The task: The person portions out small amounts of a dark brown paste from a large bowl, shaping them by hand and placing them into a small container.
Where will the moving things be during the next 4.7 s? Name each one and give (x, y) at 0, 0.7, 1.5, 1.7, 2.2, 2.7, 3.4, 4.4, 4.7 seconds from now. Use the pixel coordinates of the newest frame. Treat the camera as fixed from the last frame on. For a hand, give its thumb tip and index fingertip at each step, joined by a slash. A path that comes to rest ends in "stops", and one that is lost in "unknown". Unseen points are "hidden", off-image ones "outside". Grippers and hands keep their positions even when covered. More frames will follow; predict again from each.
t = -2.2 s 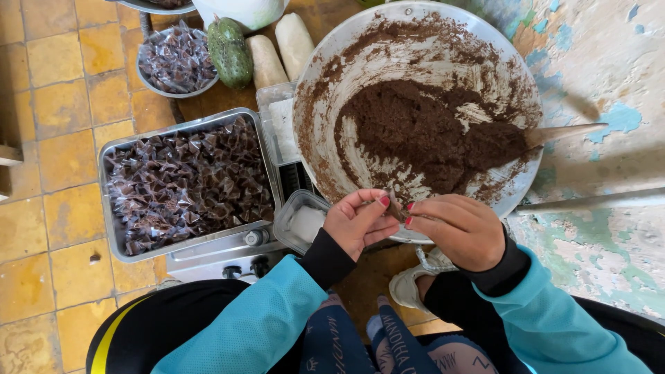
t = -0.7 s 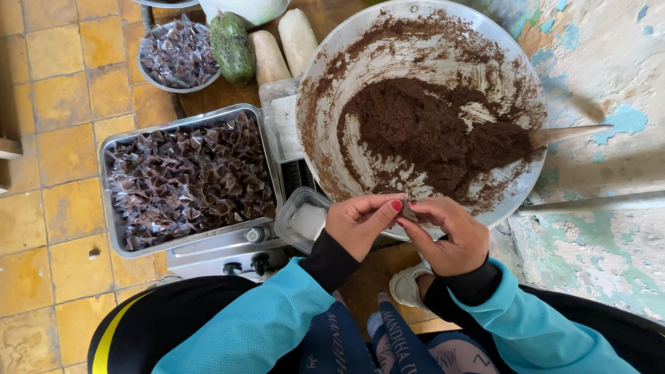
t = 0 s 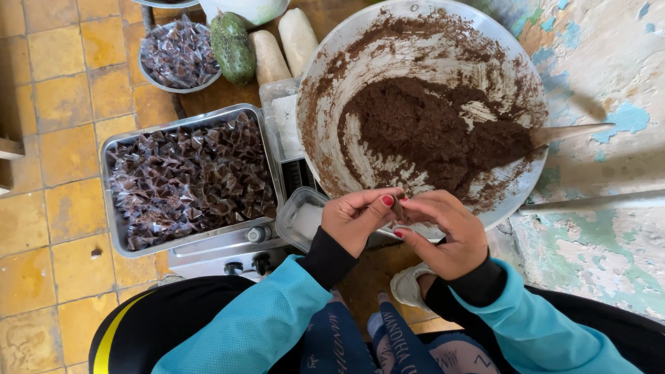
brown sweet wrapped in clear plastic: (399, 209) (402, 206) (406, 212) (404, 211) (406, 211) (412, 214) (403, 213) (276, 204) (229, 194)
left hand: (385, 201)/(397, 192) (387, 206)/(394, 194) (393, 211)/(401, 201) (393, 211)/(399, 201) (393, 210)/(399, 200) (397, 216)/(406, 207) (389, 214)/(399, 204) (261, 207)/(248, 173) (213, 196)/(201, 165)
right hand: (402, 232)/(406, 203) (416, 225)/(414, 203) (417, 220)/(416, 202) (417, 220)/(417, 205) (413, 224)/(415, 207) (419, 222)/(420, 212) (410, 223)/(415, 210) (292, 208)/(289, 194) (250, 201)/(245, 187)

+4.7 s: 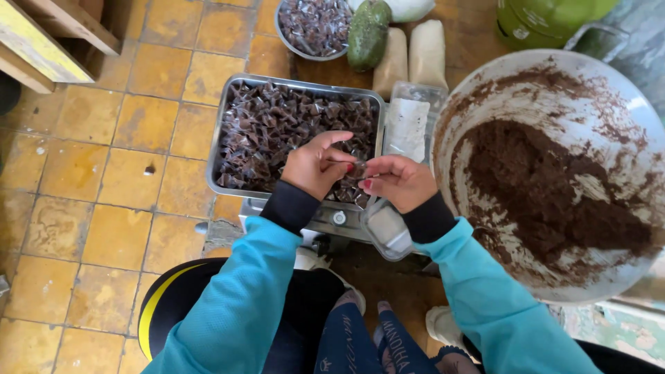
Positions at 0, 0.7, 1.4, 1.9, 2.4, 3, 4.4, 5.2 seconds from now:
small clear plastic wrapper: hidden hidden hidden hidden (389, 205) (464, 218) (480, 206) (507, 212)
metal spoon: hidden (467, 227) (467, 227) (467, 227) (467, 227) hidden (536, 229) (584, 252)
left hand: (344, 167)/(348, 134) (359, 185)/(357, 191) (369, 205)/(372, 199) (367, 203)/(372, 194) (389, 214)/(392, 183) (463, 200)/(463, 201) (479, 196)/(483, 195) (489, 210)/(502, 206)
right hand: (373, 185)/(370, 170) (383, 215)/(384, 207) (404, 228)/(404, 221) (376, 216)/(387, 201) (397, 203)/(396, 201) (498, 243)/(495, 234) (553, 232)/(543, 226) (633, 264)/(615, 260)

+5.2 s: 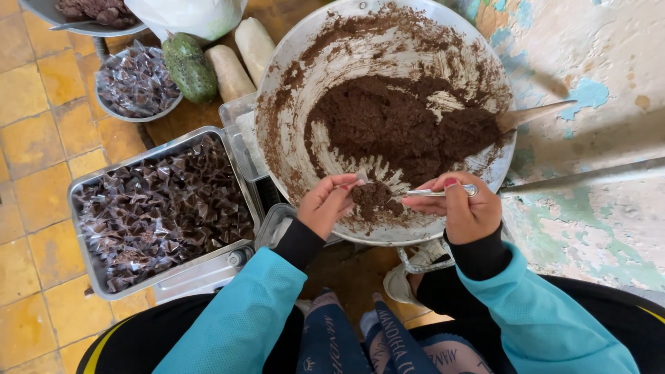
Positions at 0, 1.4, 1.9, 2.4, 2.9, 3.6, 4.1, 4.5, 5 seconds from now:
small clear plastic wrapper: (359, 181) (360, 192) (360, 196) (357, 196) (354, 200) (347, 196) (344, 197) stops
metal spoon: (414, 193) (410, 198) (413, 194) (410, 190) (397, 203) (389, 207) (401, 205) (387, 213) (395, 207)
left hand: (341, 188)/(354, 177) (346, 194)/(359, 197) (344, 196)/(354, 203) (349, 196)/(359, 192) (343, 190)/(355, 187) (333, 186)/(345, 185) (328, 182)/(339, 179) stops
right hand: (453, 183)/(438, 187) (441, 187)/(428, 191) (449, 177)/(437, 185) (449, 169)/(437, 182) (413, 198)/(411, 196) (413, 236)/(406, 228) (423, 229)/(416, 220) (402, 249)/(401, 237) (411, 240)/(409, 230)

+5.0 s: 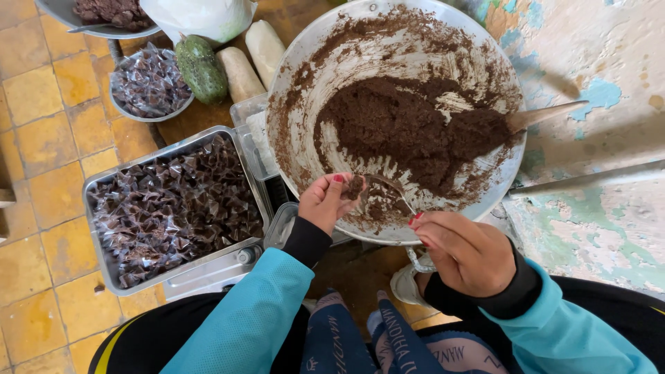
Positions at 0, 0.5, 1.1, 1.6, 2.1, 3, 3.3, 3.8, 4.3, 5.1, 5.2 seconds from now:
metal spoon: (406, 203) (396, 211) (415, 206) (381, 221) (381, 220) (389, 221) (387, 223) (388, 222) (388, 224) (406, 217) (400, 219)
left hand: (339, 178)/(350, 178) (346, 183)/(353, 183) (333, 176)/(348, 171) (339, 179)/(354, 171) (341, 179)/(357, 173) (340, 176)/(358, 170) (343, 180)/(359, 172) (342, 178)/(361, 170) (342, 178)/(359, 168) (343, 180)/(362, 173) (343, 180)/(363, 172)
right hand: (422, 236)/(421, 225) (406, 245)/(403, 234) (428, 227)/(424, 218) (397, 256)/(398, 244) (398, 250)/(398, 239) (415, 244)/(409, 235) (410, 242)/(406, 232) (410, 243)/(409, 233) (415, 262)/(410, 251) (427, 242)/(421, 232) (421, 242)/(417, 232)

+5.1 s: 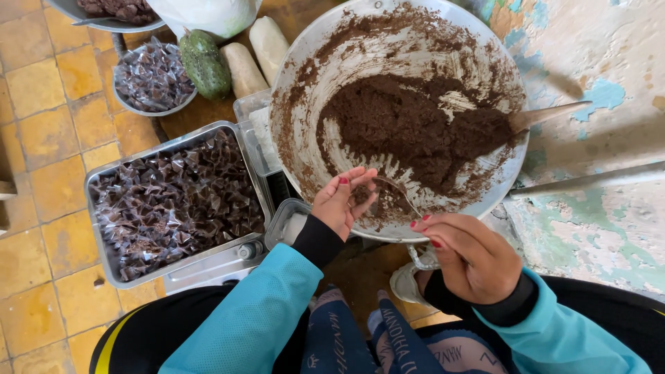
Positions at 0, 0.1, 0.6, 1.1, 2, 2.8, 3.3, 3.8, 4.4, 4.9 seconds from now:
small clear plastic wrapper: (361, 194) (361, 195) (362, 195) (360, 196) (358, 192) (365, 197) (375, 207) (385, 211) (394, 208) (394, 207)
metal spoon: (412, 206) (406, 208) (398, 211) (392, 213) (405, 205) (380, 247) stops
left hand: (344, 178)/(363, 171) (344, 177)/(364, 170) (346, 179)/(365, 172) (345, 178)/(365, 172) (337, 176)/(356, 164) (344, 176)/(363, 167) (350, 180)/(379, 177) (395, 226)/(394, 186) (390, 217)/(387, 178) (388, 210)/(399, 193)
right hand: (428, 239)/(423, 228) (422, 239)/(418, 228) (421, 244)/(414, 231) (413, 243)/(412, 235) (413, 220)/(407, 210) (390, 219)/(391, 213) (386, 218)/(391, 213) (398, 210)/(401, 203) (401, 226)/(401, 190) (406, 216)/(406, 200)

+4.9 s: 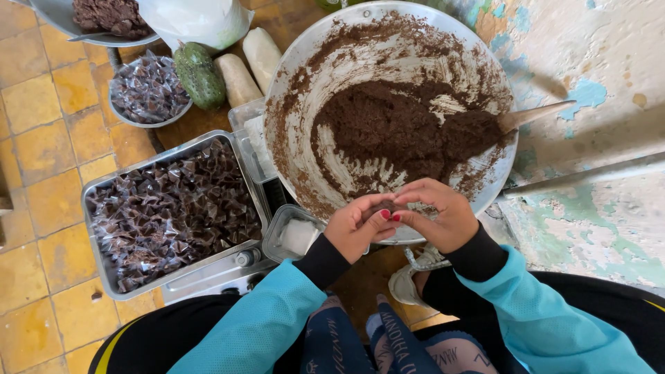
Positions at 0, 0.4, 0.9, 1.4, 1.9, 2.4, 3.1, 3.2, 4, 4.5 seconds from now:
left hand: (382, 212)/(393, 196) (382, 212)/(391, 204) (382, 212)/(391, 212) (383, 212)/(394, 213) (382, 211)/(393, 217) (381, 210)/(394, 216) (391, 229)/(396, 202) (390, 220)/(394, 203) (375, 218)/(382, 205) (377, 220)/(378, 214)
right hand: (400, 218)/(399, 202) (398, 217)/(395, 209) (403, 210)/(397, 197) (401, 208)/(392, 203) (397, 222)/(392, 206) (399, 214)/(394, 206) (407, 194)/(406, 199) (405, 195)/(404, 198) (407, 198)/(407, 199) (403, 203)/(402, 204)

